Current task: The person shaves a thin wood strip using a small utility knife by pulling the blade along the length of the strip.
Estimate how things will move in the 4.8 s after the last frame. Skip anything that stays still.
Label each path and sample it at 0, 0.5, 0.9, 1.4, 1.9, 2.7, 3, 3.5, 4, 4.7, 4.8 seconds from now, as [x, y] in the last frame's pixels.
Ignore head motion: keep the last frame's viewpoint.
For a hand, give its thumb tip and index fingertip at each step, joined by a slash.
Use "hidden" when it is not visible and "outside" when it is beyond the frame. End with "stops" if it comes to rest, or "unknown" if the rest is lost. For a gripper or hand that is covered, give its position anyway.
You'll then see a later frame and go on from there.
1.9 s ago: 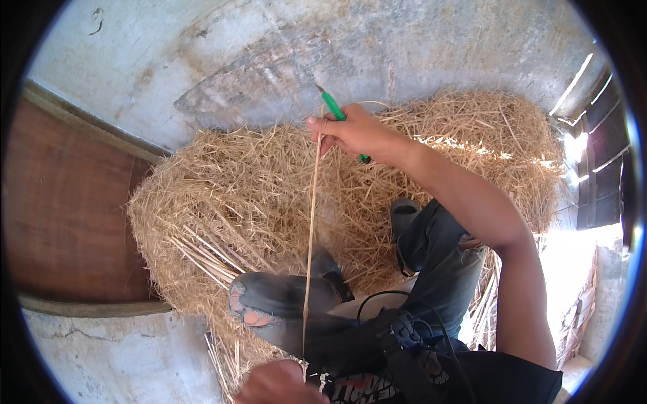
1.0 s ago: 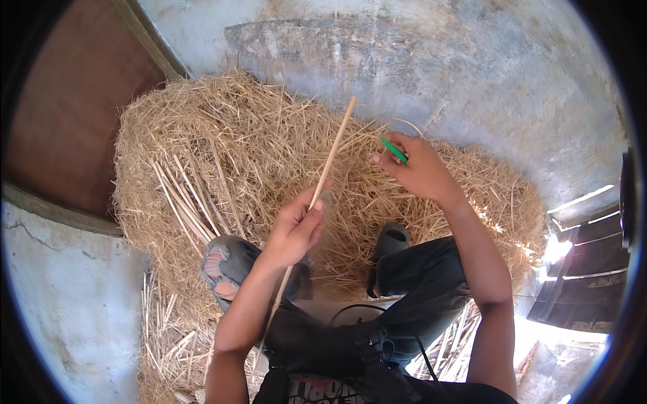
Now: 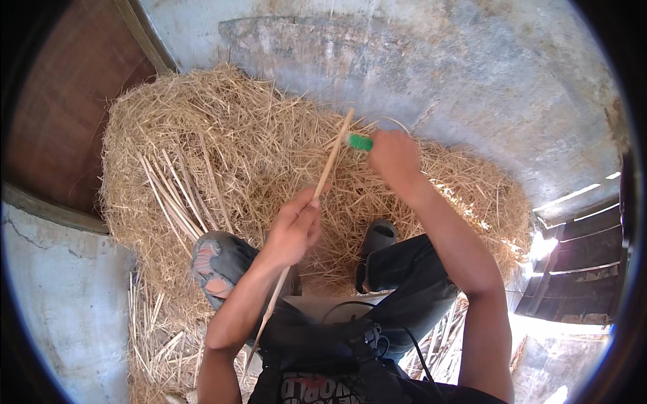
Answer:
thin wood strip: [316, 197] [322, 206] [312, 212] [324, 209] [320, 201] [322, 201] [317, 200] [328, 204] [299, 206] [293, 207] [289, 204]
green utility knife: [371, 144] [393, 152] [359, 166] [395, 136] [381, 160] [401, 134] [387, 145] [384, 155] [372, 177] [364, 186] [368, 179]
left hand: [317, 203]/[329, 189] [321, 213]/[333, 195] [320, 217]/[325, 193] [333, 214]/[337, 194] [318, 207]/[328, 196] [325, 207]/[321, 188] [320, 206]/[314, 188] [327, 213]/[322, 198] [316, 201]/[320, 191] [311, 198]/[311, 206] [307, 196]/[308, 205]
right hand: [378, 150]/[377, 149] [388, 160]/[393, 157] [366, 173]/[367, 172] [401, 139]/[402, 139] [378, 168]/[380, 165] [398, 139]/[399, 127] [390, 150]/[378, 132] [386, 154]/[371, 147] [373, 178]/[360, 175] [361, 186]/[346, 185] [365, 180]/[351, 178]

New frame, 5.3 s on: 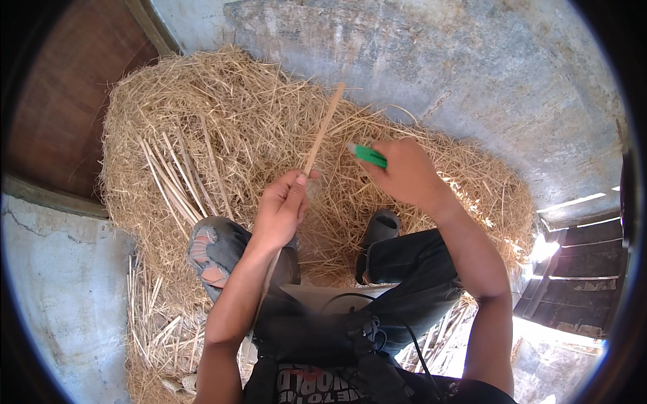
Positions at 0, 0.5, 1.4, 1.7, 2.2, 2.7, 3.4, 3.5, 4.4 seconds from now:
thin wood strip: [304, 176] [320, 192] [331, 191] [337, 197] [357, 213] [334, 188] [346, 195] [347, 195] [328, 185]
green utility knife: [382, 162] [380, 139] [387, 133] [416, 115] [469, 115] [422, 117] [450, 114] [451, 112] [395, 124]
left hand: [303, 176]/[317, 178] [319, 196]/[328, 199] [327, 194]/[341, 203] [334, 201]/[348, 201] [345, 228]/[355, 217] [327, 206]/[341, 194] [334, 218]/[342, 198] [335, 218]/[343, 197] [322, 204]/[331, 188]
right hand: [374, 169]/[378, 163] [375, 147]/[383, 150] [357, 130]/[355, 148] [393, 99]/[386, 118] [468, 89]/[448, 97] [407, 107]/[401, 115] [441, 118]/[444, 122] [442, 115]/[445, 119] [397, 131]/[393, 125]

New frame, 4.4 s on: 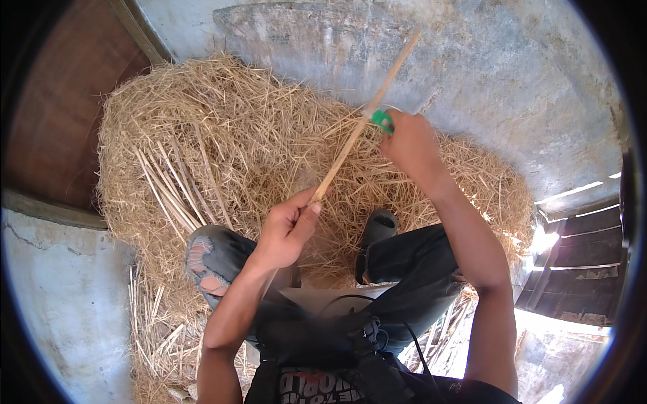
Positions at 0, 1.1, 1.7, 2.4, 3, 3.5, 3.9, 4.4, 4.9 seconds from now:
green utility knife: [388, 124] [366, 142] [364, 143] [355, 153] [370, 132] [379, 127] [365, 144] [339, 174] [369, 130]
right hand: [391, 131]/[387, 126] [369, 152]/[365, 141] [370, 149]/[367, 144] [362, 163]/[359, 154] [376, 141]/[372, 131] [381, 137]/[376, 126] [369, 156]/[365, 144] [353, 176]/[348, 167] [372, 146]/[364, 139]

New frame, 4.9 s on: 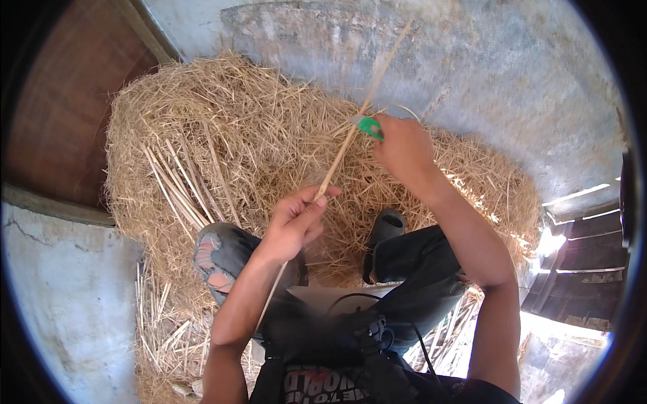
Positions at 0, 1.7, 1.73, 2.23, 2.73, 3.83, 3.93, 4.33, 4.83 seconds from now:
thin wood strip: [326, 183] [320, 179] [322, 179] [322, 179] [320, 178] [324, 184] [325, 183] [316, 174] [334, 173]
green utility knife: [376, 129] [361, 141] [368, 133] [353, 167] [361, 146] [358, 162] [359, 161] [361, 158] [374, 151]
left hand: [322, 198]/[337, 193] [317, 194]/[335, 193] [317, 194]/[336, 194] [317, 194]/[336, 195] [317, 194]/[334, 193] [326, 197]/[331, 188] [324, 196]/[331, 191] [310, 187]/[323, 190] [324, 196]/[337, 196]
right hand: [379, 145]/[372, 138] [368, 151]/[362, 138] [372, 149]/[365, 136] [365, 171]/[361, 161] [366, 163]/[359, 151] [328, 178]/[344, 179] [328, 178]/[341, 179] [330, 181]/[349, 175] [341, 154]/[346, 155]

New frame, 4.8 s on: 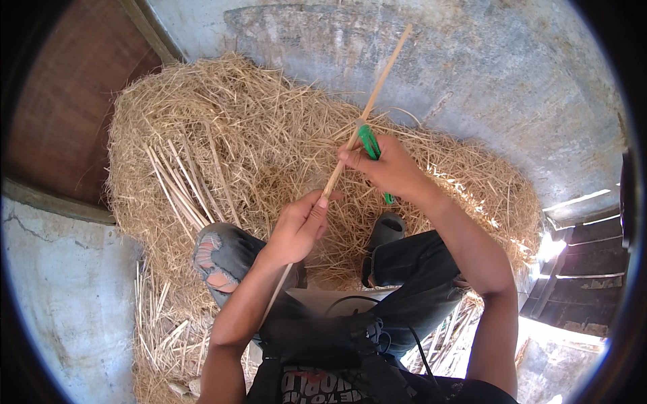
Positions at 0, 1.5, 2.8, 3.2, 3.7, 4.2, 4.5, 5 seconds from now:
thin wood strip: [335, 176] [343, 171] [341, 185] [330, 178] [350, 187] [328, 178] [354, 187] [335, 180]
green utility knife: [375, 155] [394, 135] [405, 108] [360, 173] [436, 103] [359, 169] [442, 100] [369, 167]
left hand: [324, 199]/[337, 199] [326, 205]/[336, 187] [327, 214]/[331, 190] [325, 204]/[328, 179] [333, 219]/[341, 192] [322, 205]/[328, 182] [333, 217]/[341, 193] [330, 207]/[328, 185]
right hand: [341, 157]/[347, 159] [362, 129]/[368, 141] [399, 122]/[405, 131] [364, 182]/[371, 180] [429, 114]/[432, 120] [364, 179]/[370, 175] [433, 113]/[437, 120] [377, 177]/[382, 173]

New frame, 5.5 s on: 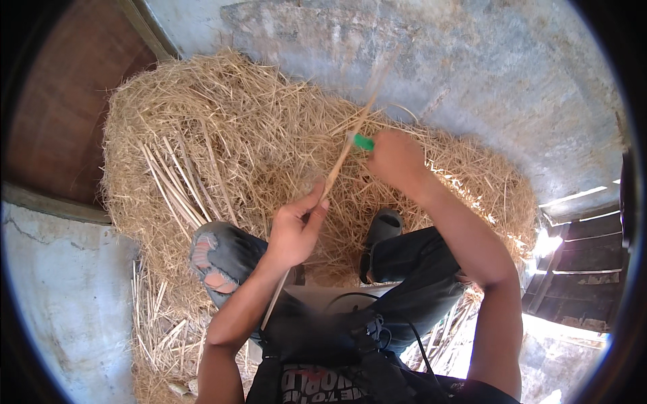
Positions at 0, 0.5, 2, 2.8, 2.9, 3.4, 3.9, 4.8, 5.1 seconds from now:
green utility knife: [372, 145] [390, 129] [376, 148] [367, 162] [368, 163] [363, 168] [361, 163] [430, 103] [440, 107]
left hand: [324, 205]/[321, 184] [328, 208]/[323, 187] [324, 198]/[318, 172] [319, 192]/[321, 172] [317, 191]/[321, 172] [318, 195]/[320, 175] [322, 200]/[321, 179] [325, 208]/[329, 187] [319, 197]/[332, 187]
right hand: [374, 161]/[379, 158] [390, 144]/[396, 145] [343, 158]/[344, 163] [354, 173]/[362, 168] [359, 174]/[369, 169] [362, 174]/[369, 172] [364, 171]/[368, 166] [426, 110]/[431, 117] [422, 108]/[426, 98]

